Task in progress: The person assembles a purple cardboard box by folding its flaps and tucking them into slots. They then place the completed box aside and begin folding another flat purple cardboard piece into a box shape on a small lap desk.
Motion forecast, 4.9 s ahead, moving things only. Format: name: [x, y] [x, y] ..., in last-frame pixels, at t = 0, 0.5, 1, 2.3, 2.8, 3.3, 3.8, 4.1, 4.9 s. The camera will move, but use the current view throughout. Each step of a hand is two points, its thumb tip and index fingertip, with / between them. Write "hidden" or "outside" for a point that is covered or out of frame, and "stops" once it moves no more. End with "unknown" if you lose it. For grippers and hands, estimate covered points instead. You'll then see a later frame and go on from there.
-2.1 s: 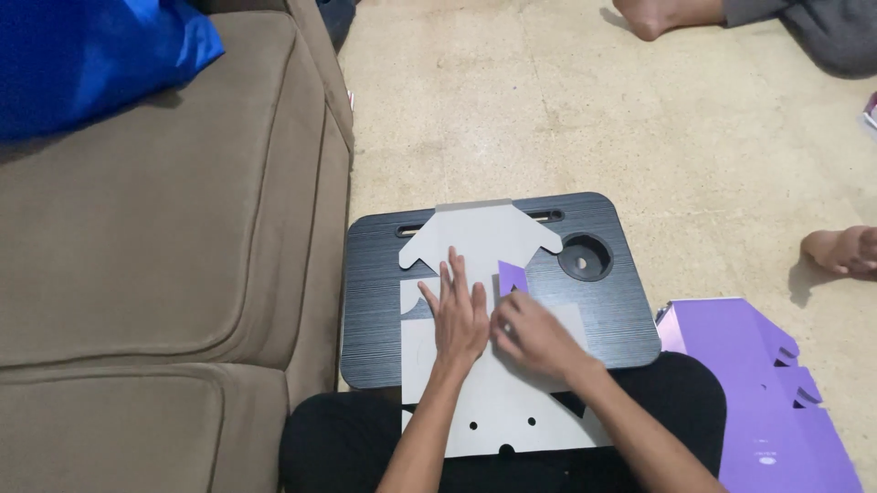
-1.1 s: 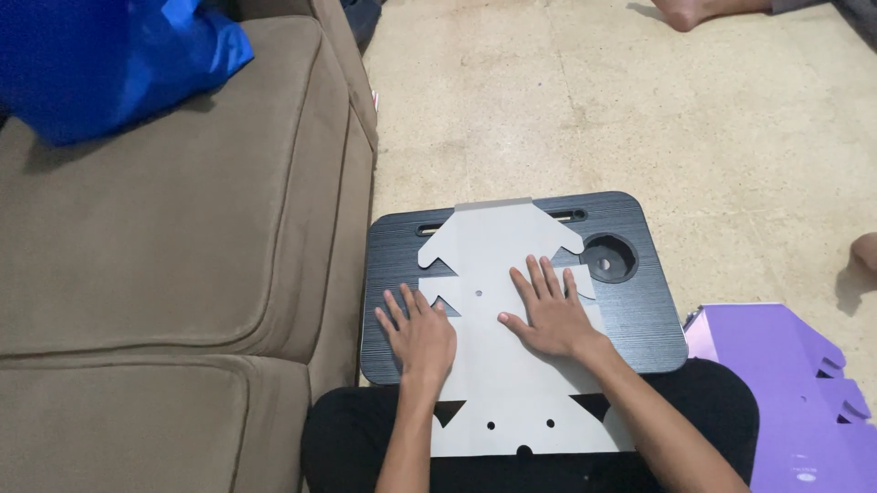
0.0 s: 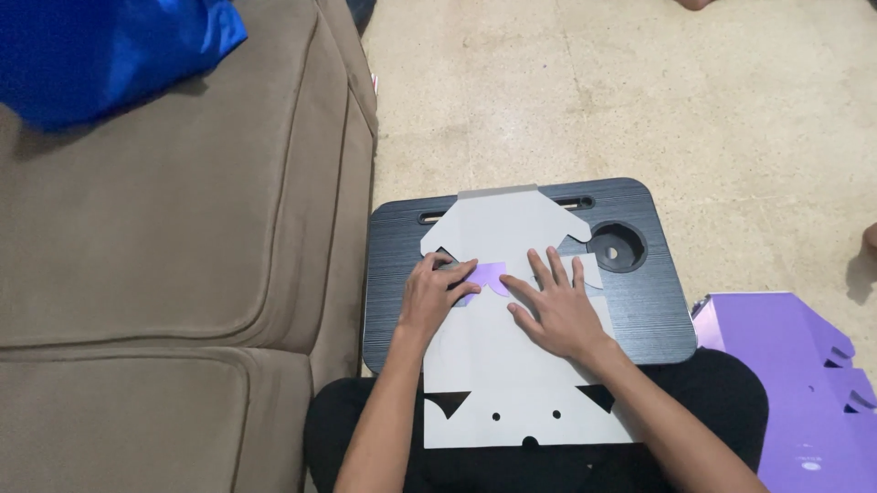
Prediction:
die-cut cardboard box blank, grey inside and purple outside: [514, 305] [512, 305] [512, 304] [510, 307] [507, 293] [503, 274] [502, 272] stops
left hand: [477, 290]/[475, 263] [477, 286]/[461, 247] [482, 298]/[454, 235] [480, 313]/[470, 240] [459, 280]/[418, 242] [555, 344]/[554, 318] [555, 336]/[551, 306] [527, 298]/[529, 273] [520, 302]/[536, 281]
right hand: [506, 307]/[502, 282] [505, 307]/[503, 282] [506, 307]/[502, 281] [504, 306]/[515, 267] [502, 291]/[513, 257] [578, 271]/[588, 261] [595, 325]/[595, 320] [565, 328]/[546, 320] [551, 301]/[555, 293]

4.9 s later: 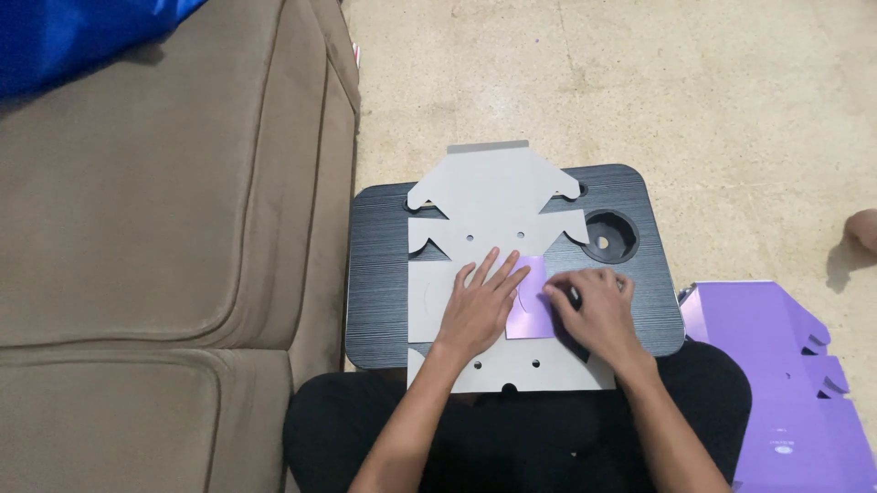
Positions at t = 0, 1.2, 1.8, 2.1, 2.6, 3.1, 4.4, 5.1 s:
left hand: [516, 294]/[532, 271] [520, 289]/[530, 260] [519, 288]/[529, 260] [519, 289]/[528, 261] [521, 290]/[528, 259] [519, 291]/[526, 261] [524, 288]/[532, 259] [515, 283]/[525, 253]
right hand: [548, 291]/[551, 283] [544, 289]/[576, 234] [547, 323]/[565, 259] [549, 337]/[561, 262] [521, 304]/[540, 258] [543, 352]/[559, 341] [540, 302]/[552, 269] [558, 390]/[568, 360]

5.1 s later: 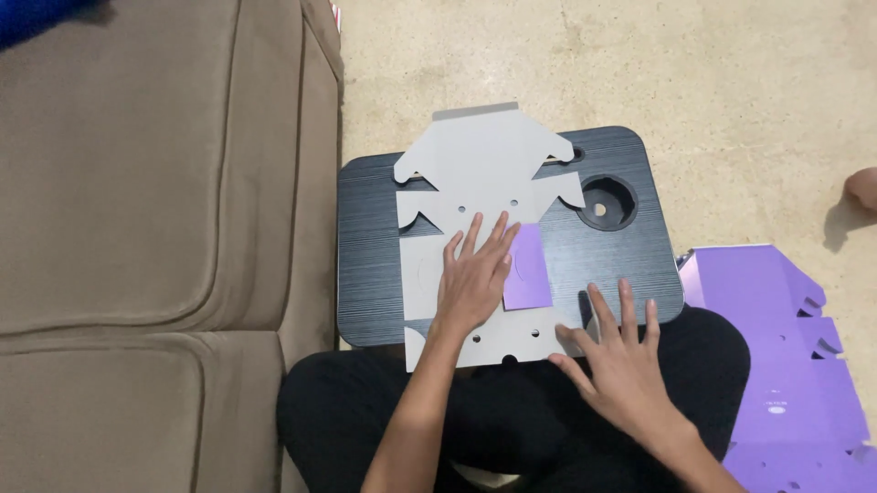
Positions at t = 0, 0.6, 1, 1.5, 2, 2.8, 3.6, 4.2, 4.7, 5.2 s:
left hand: [509, 254]/[518, 223] [483, 243]/[502, 230] [505, 272]/[514, 234] [456, 307]/[416, 263] [477, 304]/[476, 237] [470, 286]/[461, 220] [478, 305]/[462, 228] [470, 306]/[458, 226] [475, 310]/[455, 225] [468, 282]/[456, 226]
right hand: [553, 361]/[563, 331] [502, 280]/[507, 235] [501, 283]/[523, 236] [506, 282]/[526, 238] [509, 279]/[526, 238] [486, 297]/[490, 247] stops

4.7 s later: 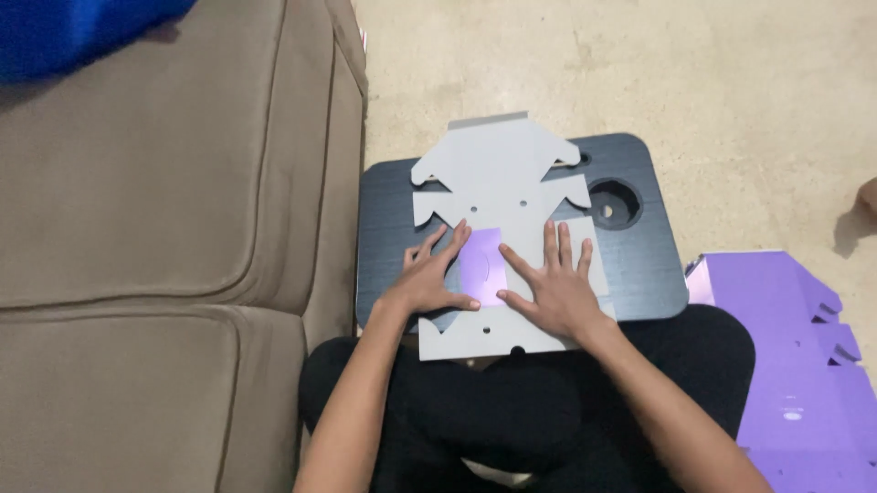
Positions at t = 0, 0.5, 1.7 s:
left hand: [483, 305]/[466, 227] [477, 280]/[468, 228] [471, 298]/[483, 284]
right hand: [493, 292]/[500, 248] [494, 291]/[500, 246] [519, 277]/[531, 273]

